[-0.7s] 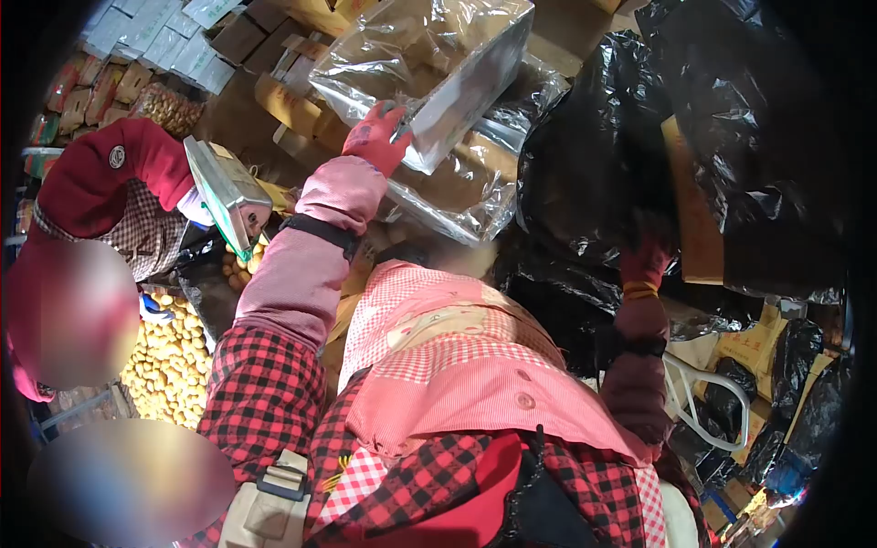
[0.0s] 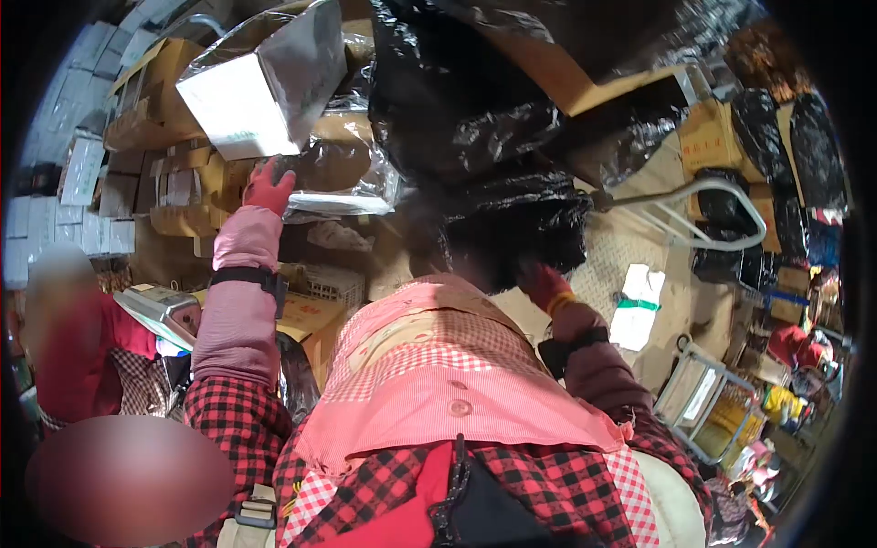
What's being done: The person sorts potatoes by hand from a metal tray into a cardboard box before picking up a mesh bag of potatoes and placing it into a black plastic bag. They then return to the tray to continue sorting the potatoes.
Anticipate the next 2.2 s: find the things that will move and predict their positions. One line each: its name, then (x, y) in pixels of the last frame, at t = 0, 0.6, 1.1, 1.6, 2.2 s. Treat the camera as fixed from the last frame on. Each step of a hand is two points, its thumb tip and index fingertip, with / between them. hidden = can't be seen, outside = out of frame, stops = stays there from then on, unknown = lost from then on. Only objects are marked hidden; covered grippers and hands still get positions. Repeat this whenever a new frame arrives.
white box with clear plastic liner: (266, 82) (283, 103) stops
open box lined with black plastic bag: (514, 230) (514, 230) (514, 230) (503, 232) (450, 245)
left hand: (292, 176)/(278, 155) (399, 382)/(395, 366) (442, 358)/(434, 342) (492, 380)/(480, 378) (499, 420)/(486, 419)
right hand: (520, 285)/(527, 261) (560, 379)/(560, 366) (584, 374)/(584, 364) (573, 242)/(578, 236) (495, 239)/(497, 241)

